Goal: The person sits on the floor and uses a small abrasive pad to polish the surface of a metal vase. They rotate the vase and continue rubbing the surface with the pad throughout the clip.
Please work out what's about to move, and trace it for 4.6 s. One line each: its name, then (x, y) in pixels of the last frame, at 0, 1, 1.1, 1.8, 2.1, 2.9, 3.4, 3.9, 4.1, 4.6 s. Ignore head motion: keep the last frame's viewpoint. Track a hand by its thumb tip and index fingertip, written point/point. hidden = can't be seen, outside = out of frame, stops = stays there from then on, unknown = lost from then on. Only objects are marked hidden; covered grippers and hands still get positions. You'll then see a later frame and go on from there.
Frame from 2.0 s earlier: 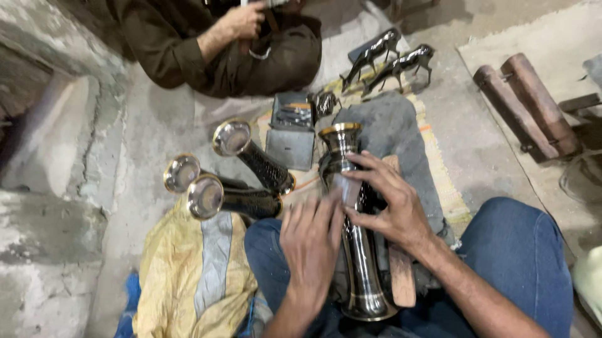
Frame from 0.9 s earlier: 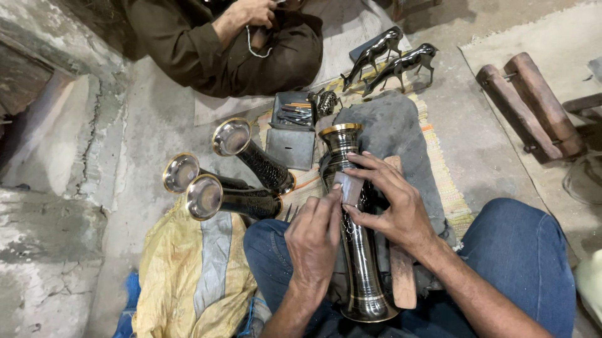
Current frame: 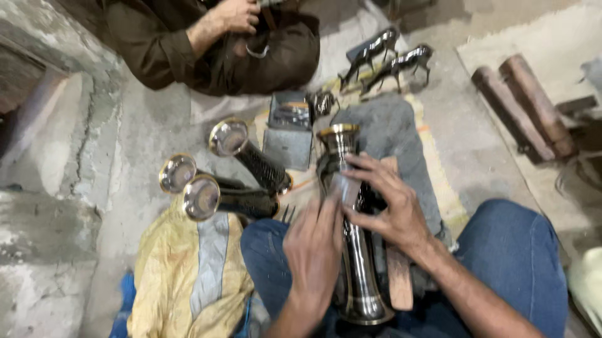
left hand: (337, 209)/(333, 186) (335, 206)/(331, 192) (335, 206)/(332, 190) (327, 204)/(324, 190) (328, 203)/(326, 190) (330, 204)/(324, 191) (330, 202)/(327, 187) (326, 201)/(322, 188) (329, 202)/(327, 190) (333, 204)/(328, 193)

